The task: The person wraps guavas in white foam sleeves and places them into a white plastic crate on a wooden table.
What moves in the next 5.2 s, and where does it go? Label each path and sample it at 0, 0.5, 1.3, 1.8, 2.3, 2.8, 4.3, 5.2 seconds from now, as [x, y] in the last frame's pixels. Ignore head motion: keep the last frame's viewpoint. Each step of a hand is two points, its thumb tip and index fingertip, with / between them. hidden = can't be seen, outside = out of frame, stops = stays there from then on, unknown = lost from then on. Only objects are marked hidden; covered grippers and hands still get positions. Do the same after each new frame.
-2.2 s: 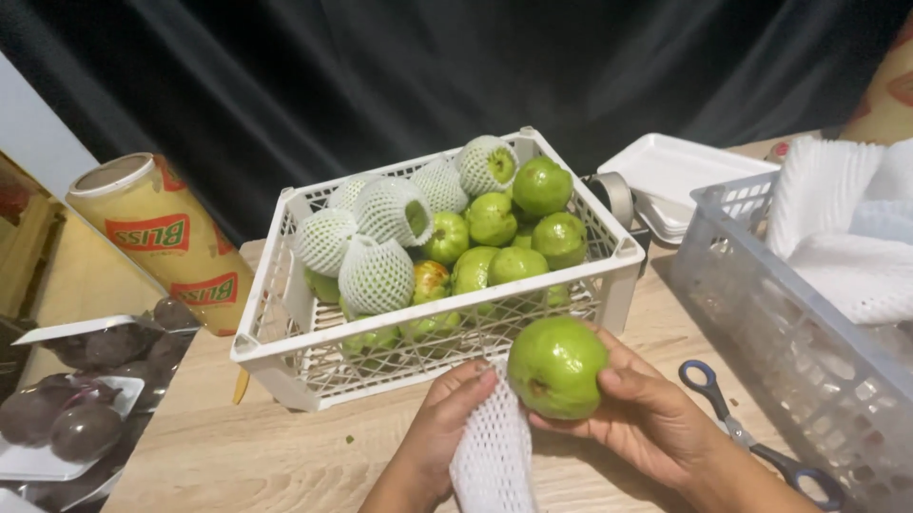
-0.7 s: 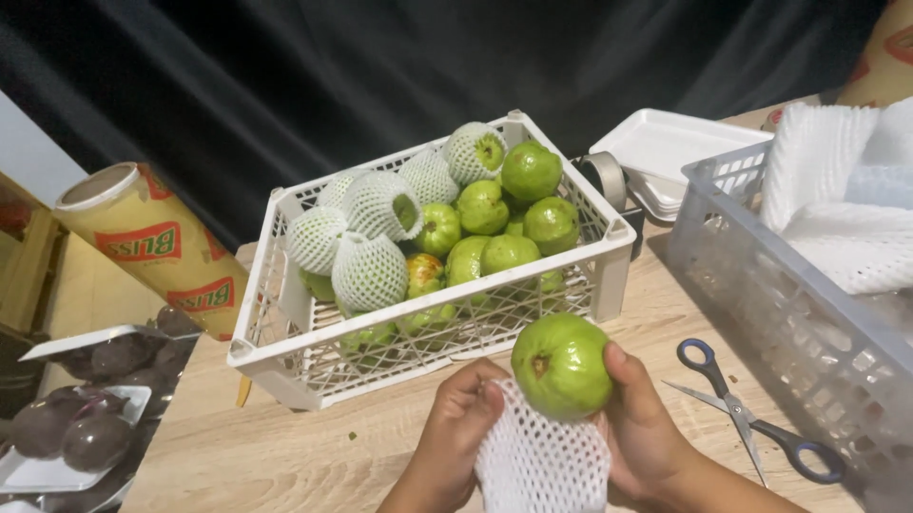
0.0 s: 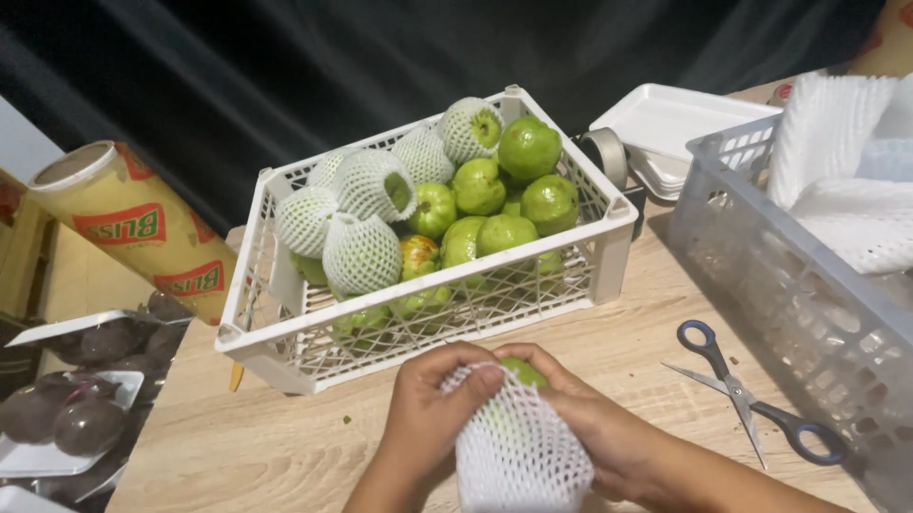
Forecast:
green guava: [522, 406] [526, 429] [541, 375] [532, 344] [510, 362] [506, 357] [551, 330] [565, 333]
white foam net sleeve: [522, 445] [530, 453] [532, 388] [523, 345] [513, 362] [512, 344] [550, 337] [566, 336]
left hand: [503, 374]/[506, 369] [499, 357]/[495, 370] [475, 336]/[482, 322] [527, 398]/[506, 323] [453, 339]/[518, 326] [545, 402]/[472, 309] [479, 375]/[495, 354] [512, 432]/[496, 311]
right hand: [515, 386]/[495, 363] [515, 418]/[509, 360] [581, 324]/[508, 342] [594, 312]/[509, 318] [535, 396]/[526, 303] [564, 373]/[548, 358] [527, 394]/[590, 309] [597, 344]/[557, 297]

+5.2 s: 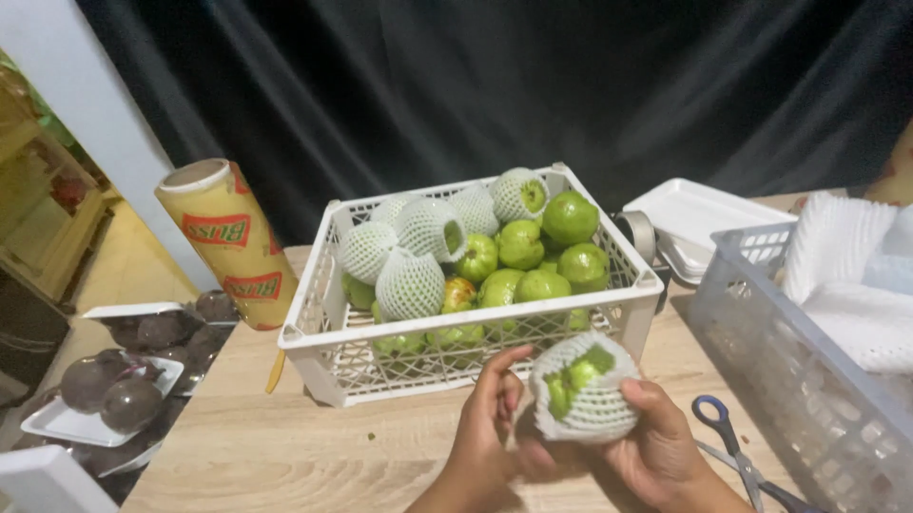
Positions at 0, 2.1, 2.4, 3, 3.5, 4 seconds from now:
green guava: [585, 388] [337, 315] stops
white foam net sleeve: [585, 390] [340, 311] stops
white foam net sleeve: [867, 325] [867, 325] [867, 325] [867, 325] outside [564, 428]
left hand: [539, 453]/[528, 352] [489, 350]/[509, 365] [490, 360]/[506, 368] [481, 365]/[502, 375] [494, 370]/[510, 375] [541, 402]/[536, 390]
right hand: [617, 394]/[583, 350] [356, 264]/[364, 236] [600, 163]/[604, 145] outside outside [561, 401]/[576, 400]

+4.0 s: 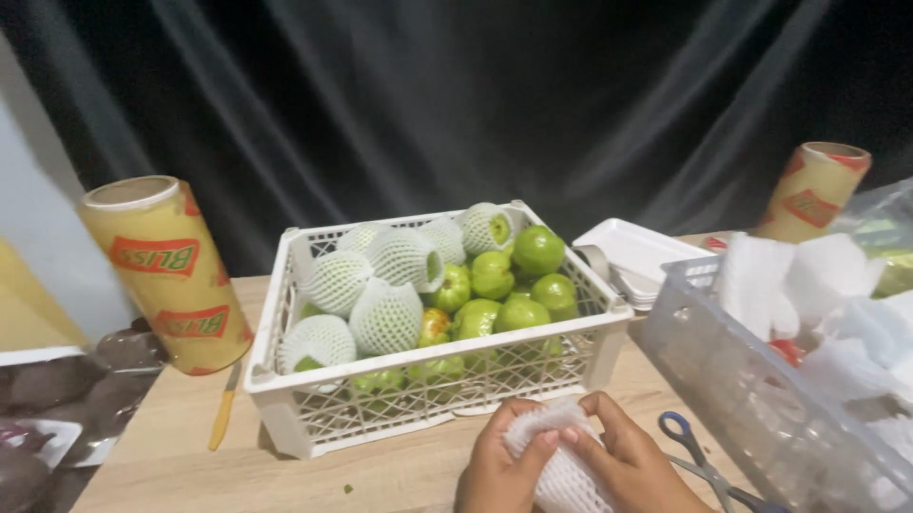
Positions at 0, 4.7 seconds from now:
green guava: [538, 249] [541, 457]
white foam net sleeve: [562, 459] [530, 456]
left hand: [553, 432]/[543, 421] [520, 448]/[511, 435]
right hand: [567, 430]/[579, 428] [576, 435]/[543, 415]

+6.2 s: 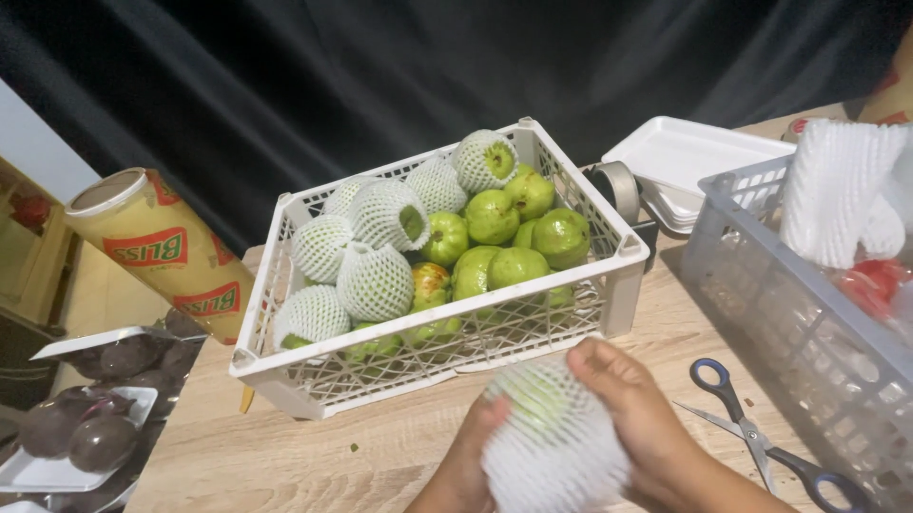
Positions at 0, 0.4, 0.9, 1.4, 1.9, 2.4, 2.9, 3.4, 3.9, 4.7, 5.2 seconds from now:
green guava: [546, 413] [554, 430] [560, 407] [566, 416] [538, 374] [546, 370] [543, 380] [532, 382] [555, 388] [539, 385] [540, 379]
white foam net sleeve: [553, 439] [574, 452] [572, 437] [565, 407] [524, 371] [530, 374] [535, 386] [552, 386] [555, 389] [532, 387] [538, 378]
left hand: [516, 407]/[542, 378] [575, 453]/[542, 397] [531, 402]/[521, 391] [499, 381]/[528, 385] [519, 396]/[494, 346] [514, 396]/[512, 351] [544, 415]/[525, 352] [486, 378]/[539, 360] [518, 394]/[519, 344] [508, 377]/[503, 341] [519, 390]/[513, 355]
right hand: [573, 354]/[581, 378] [558, 410]/[583, 421] [567, 348]/[565, 378] [585, 342]/[574, 365] [565, 369]/[552, 339] [574, 376]/[562, 335] [582, 348]/[592, 361] [590, 340]/[596, 348] [590, 340]/[562, 342] [545, 441]/[530, 367] [566, 392]/[562, 345]

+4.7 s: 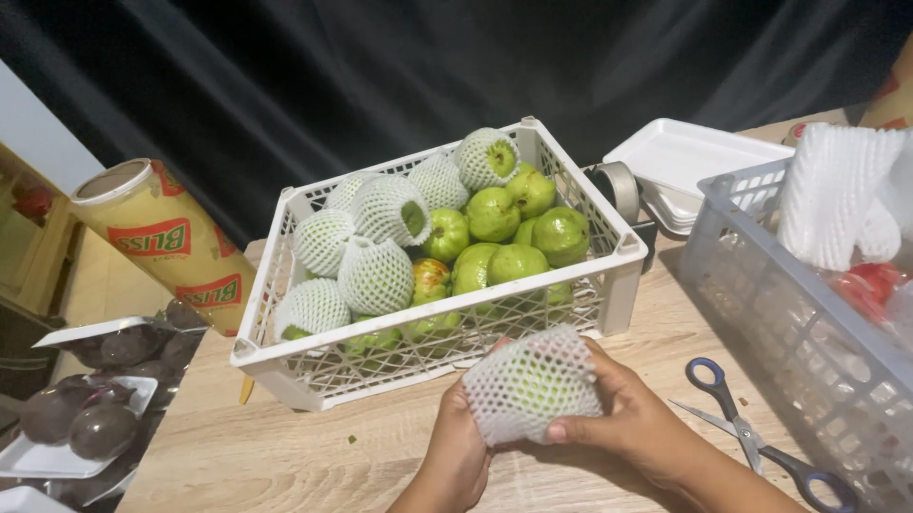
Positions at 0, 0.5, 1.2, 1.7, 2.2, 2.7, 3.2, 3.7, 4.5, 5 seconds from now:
green guava: [539, 385] [540, 378] [570, 384] [551, 421] [505, 402] [508, 399] [526, 403] [556, 390] [575, 406] [577, 421]
white foam net sleeve: [532, 386] [539, 377] [567, 384] [551, 421] [511, 402] [508, 398] [526, 403] [556, 390] [569, 406] [578, 415]
left hand: [508, 376]/[504, 340] [520, 388]/[514, 354] [582, 437]/[540, 359] [537, 414]/[539, 377] [462, 370]/[488, 370] [467, 363]/[506, 360] [459, 376]/[504, 356] [550, 409]/[535, 351] [551, 414]/[545, 355] [553, 459]/[552, 377]
right hand: [545, 440]/[530, 366] [566, 392]/[563, 345] [595, 341]/[589, 340] [563, 356]/[557, 377] [568, 359]/[538, 370] [538, 389]/[538, 366] [551, 366]/[553, 386] [575, 346]/[572, 366] [592, 343]/[573, 354] [602, 336]/[594, 362]

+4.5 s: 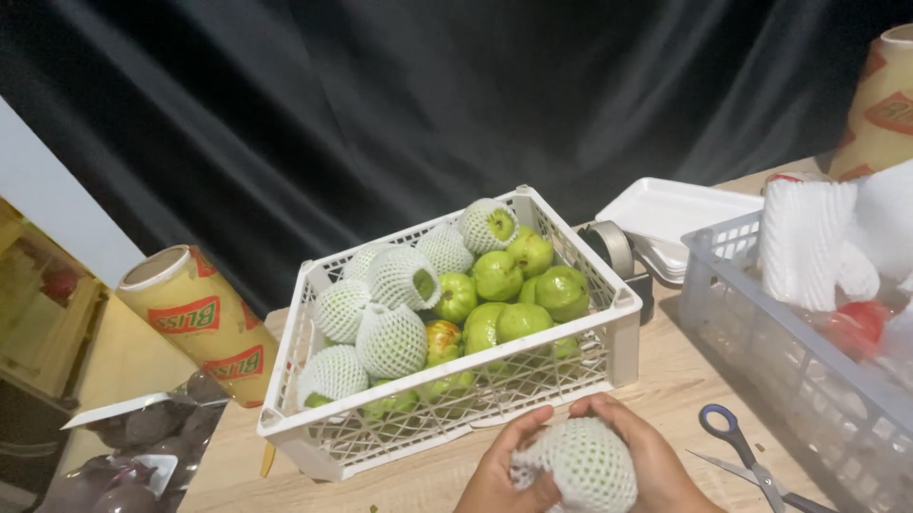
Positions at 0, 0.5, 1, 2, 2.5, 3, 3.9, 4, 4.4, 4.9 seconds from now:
green guava: [585, 465] [585, 480] [525, 429] [547, 438] [563, 443] [552, 439] [360, 307] [325, 306] [313, 332] [317, 330]
white foam net sleeve: [579, 465] [586, 474] [525, 432] [550, 438] [564, 441] [551, 437] [351, 311] [316, 309] [312, 333] [314, 330]
left hand: [561, 474]/[551, 413] outside/[560, 435] [502, 437]/[502, 403] unknown
right hand: [597, 398]/[579, 410] [606, 391]/[601, 418] [541, 459]/[535, 423] [576, 411]/[564, 378] [563, 471]/[554, 385] [548, 483]/[558, 390] [327, 336]/[347, 277] [295, 344]/[311, 282] [302, 345]/[299, 274] [453, 314]/[457, 260]

